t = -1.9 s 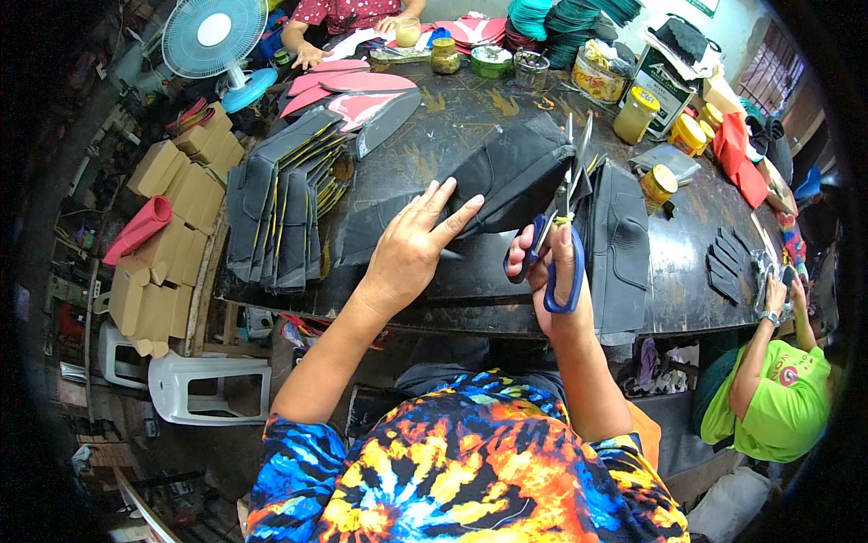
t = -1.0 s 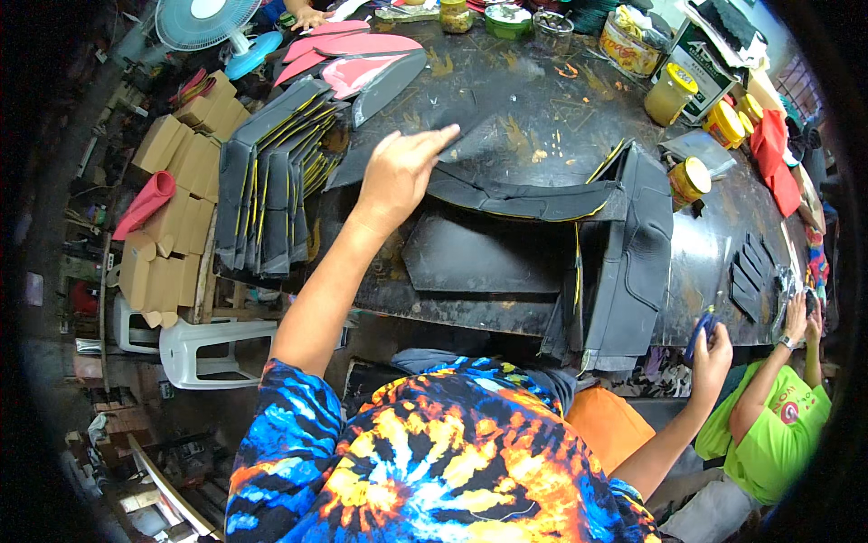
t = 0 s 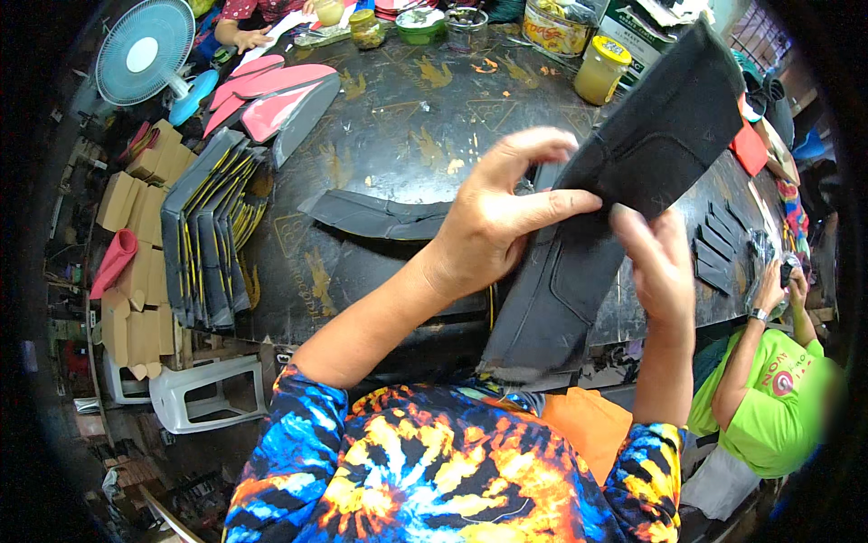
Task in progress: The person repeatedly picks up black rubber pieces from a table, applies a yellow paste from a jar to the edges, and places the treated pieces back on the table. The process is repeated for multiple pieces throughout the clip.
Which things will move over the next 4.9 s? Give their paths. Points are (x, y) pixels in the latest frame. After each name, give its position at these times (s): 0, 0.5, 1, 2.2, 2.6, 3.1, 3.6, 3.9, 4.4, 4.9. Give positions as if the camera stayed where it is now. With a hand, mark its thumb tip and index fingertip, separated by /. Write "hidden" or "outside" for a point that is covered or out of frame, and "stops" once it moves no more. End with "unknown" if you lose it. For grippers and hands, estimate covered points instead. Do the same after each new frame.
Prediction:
stack of black rubber pieces: (519, 293) (519, 293) (519, 293) (519, 293) (519, 293) (553, 267) (546, 260) (359, 189) (316, 222) (323, 224)
black rubber piece: (610, 204) (493, 178) (667, 212) hidden hidden hidden hidden hidden hidden hidden
black rubber piece: (407, 220) (407, 220) (407, 220) (536, 241) (588, 262) hidden hidden hidden (344, 232) (344, 232)
left hand: (546, 211)/(583, 195) (418, 105)/(481, 107) (427, 196)/(429, 150) (524, 109)/(579, 127) (478, 200)/(470, 181) (530, 218)/(523, 204) (537, 225)/(526, 178) (317, 144)/(308, 93) (304, 215)/(277, 164) (458, 332)/(471, 282)
right hand: (631, 216)/(619, 169) (509, 160)/(500, 144) (683, 176)/(663, 162) (612, 205)/(592, 155) (614, 253)/(631, 229) (622, 264)/(607, 248) (623, 270)/(614, 233) (446, 206)/(459, 169) (374, 280)/(379, 223) (582, 226)/(606, 195)

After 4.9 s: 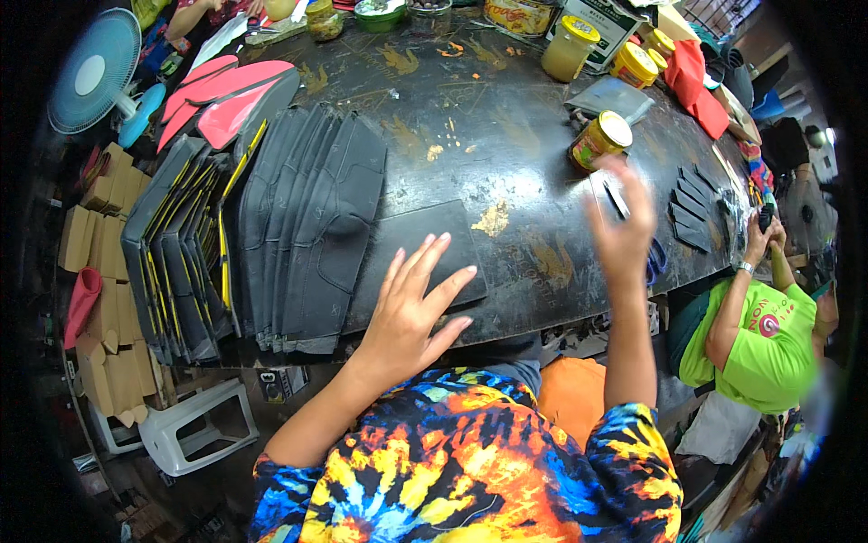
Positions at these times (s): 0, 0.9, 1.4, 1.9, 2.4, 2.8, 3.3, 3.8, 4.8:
jar of yellow paste: (599, 141) (577, 230) (593, 261) (561, 202) (543, 222) stops
round jar lid: (616, 129) (596, 208) (630, 215) (613, 183) (585, 204) stops
black rubber piece: (339, 231) (339, 231) (339, 231) (339, 231) (340, 226) (384, 258) (409, 309) (408, 313) (412, 332)
left hand: (466, 322)/(474, 269) (594, 263)/(581, 212) (602, 317)/(611, 271) (579, 237)/(550, 166) (358, 179)/(332, 135) (412, 202)/(408, 162) (450, 286)/(467, 233) (452, 290)/(471, 243) (458, 317)/(485, 259)
right hand: (573, 200)/(594, 168) (573, 216)/(591, 190) (644, 218)/(644, 185) (613, 198)/(618, 156) (592, 223)/(610, 177) (530, 211)/(557, 141) (555, 214)/(563, 168) (593, 205)/(607, 163) (512, 264)/(487, 242)

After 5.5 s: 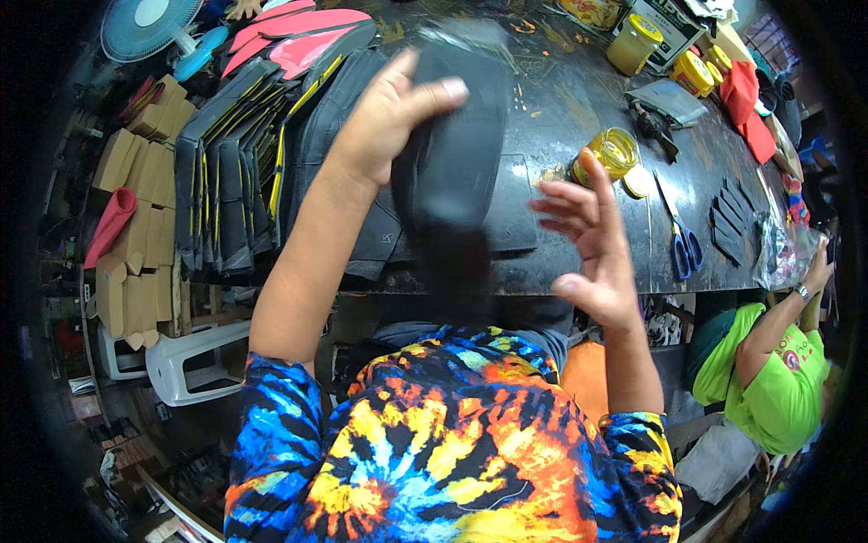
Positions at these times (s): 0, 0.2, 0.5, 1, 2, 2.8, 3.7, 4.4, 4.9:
black rubber piece: (450, 183) (440, 109) (394, 81) (416, 82) (455, 46) (575, 54) (576, 73) stops
black rubber piece: (376, 233) (376, 233) (376, 233) (376, 233) (376, 233) (376, 233) (405, 158) (406, 167) (432, 188)
left hand: (457, 98)/(459, 65) (383, 42)/(418, 20) (471, 129)/(466, 73) (465, 117)/(473, 71) (491, 105)/(484, 72) (579, 69)/(558, 50) (433, 101)/(415, 69) (445, 109)/(433, 84) (478, 124)/(488, 97)
right hand: (543, 267)/(578, 163) (523, 199)/(571, 116) (584, 138)/(602, 87) (559, 153)/(548, 112) (559, 222)/(550, 195) (548, 235)/(557, 197) (601, 180)/(619, 145) (600, 178)/(617, 148) (638, 196)/(647, 168)

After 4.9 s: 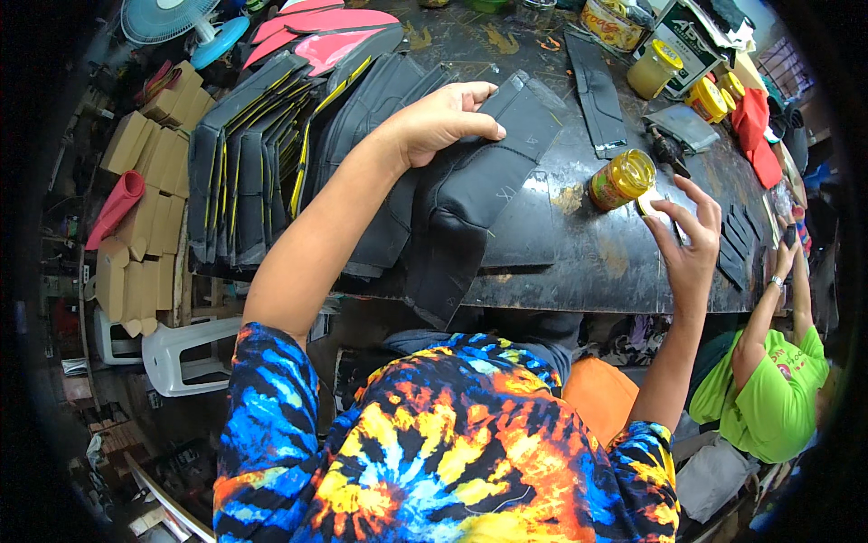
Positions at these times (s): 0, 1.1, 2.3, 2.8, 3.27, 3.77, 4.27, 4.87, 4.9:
black rubber piece: (468, 197) (483, 250) (448, 122) (474, 130) (485, 135) (482, 145) (478, 114) (541, 91) (542, 92)
left hand: (505, 136)/(515, 110) (510, 225)/(548, 178) (506, 197)/(505, 179) (507, 169)/(524, 166) (515, 170)/(542, 172) (512, 166)/(543, 170) (517, 150)/(537, 149) (540, 113)/(521, 85) (541, 113)/(522, 86)
right hand: (652, 218)/(663, 191) (589, 215)/(567, 191) (623, 196)/(645, 168) (646, 194)/(666, 174) (612, 195)/(600, 164) (606, 228)/(588, 206) (609, 263)/(602, 247) (568, 266)/(571, 241) (568, 267)/(570, 242)

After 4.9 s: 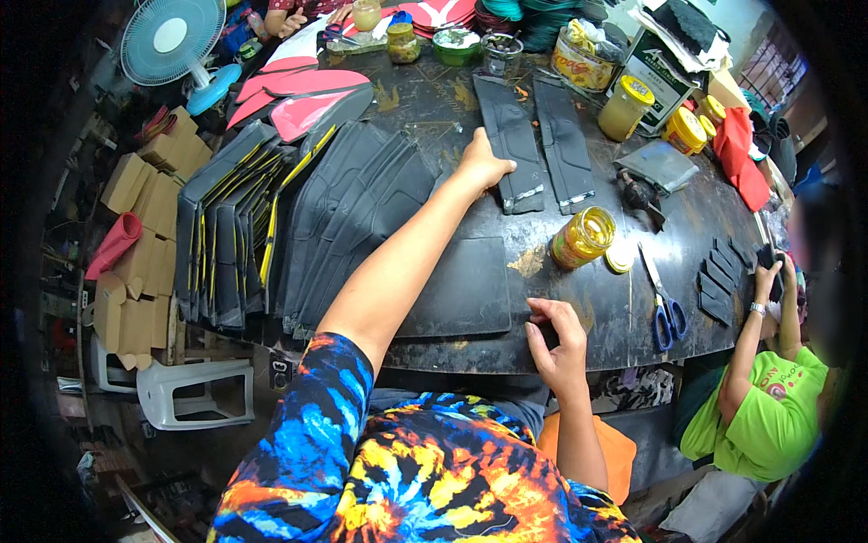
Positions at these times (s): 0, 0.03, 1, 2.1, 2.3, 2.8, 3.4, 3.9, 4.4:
black rubber piece: (387, 217) (387, 217) (387, 217) (422, 288) (439, 287) (422, 310) (407, 335) (407, 275) (384, 162)
left hand: (511, 165)/(492, 137) (512, 165)/(492, 137) (436, 108)/(434, 76) (450, 233)/(476, 219) (457, 237)/(476, 222) (458, 266)/(484, 235) (449, 297)/(489, 262) (425, 196)/(443, 177) (432, 236)/(444, 212)
right hand: (533, 325)/(534, 301) (533, 326)/(534, 301) (542, 321)/(559, 289) (574, 261)/(597, 221) (604, 240)/(626, 217) (577, 276)/(556, 252) (521, 262)/(477, 249) (485, 337)/(515, 225) (508, 200)/(541, 128)

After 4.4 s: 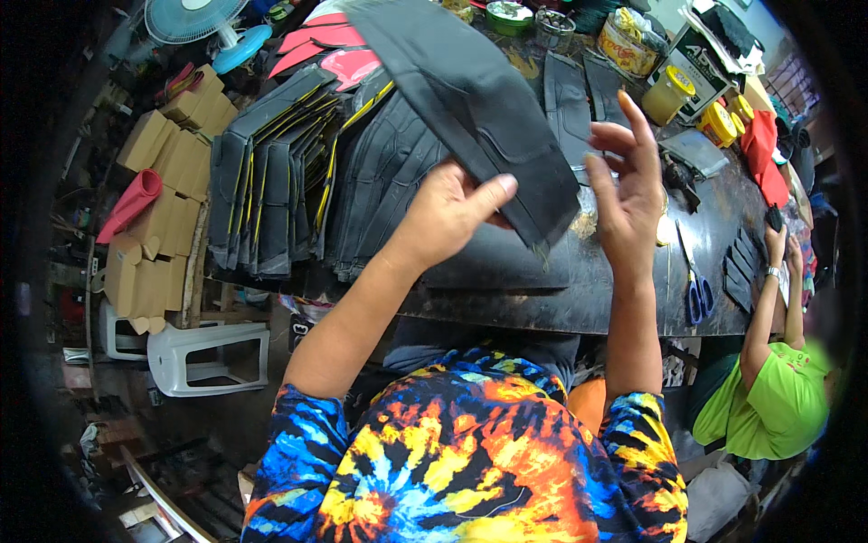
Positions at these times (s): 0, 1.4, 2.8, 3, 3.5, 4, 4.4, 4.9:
black rubber piece: (468, 109) (485, 137) (511, 132) (602, 154) (682, 187) (683, 171) stops
black rubber piece: (443, 152) (443, 152) (443, 152) (443, 152) (443, 152) (445, 174) (469, 260) (476, 270)
left hand: (510, 185)/(516, 165) (513, 182)/(505, 157) (540, 218)/(544, 192) (580, 281)/(588, 244) (532, 249)/(540, 217) (470, 131)/(456, 109) (531, 205)/(541, 178) (524, 251)/(549, 203)
right hand: (585, 159)/(618, 100) (629, 222)/(649, 196) (616, 235)/(653, 154) (628, 230)/(666, 148) (702, 197)/(717, 162) (665, 230)/(682, 202) (628, 228)/(645, 199) (643, 250)/(633, 228)

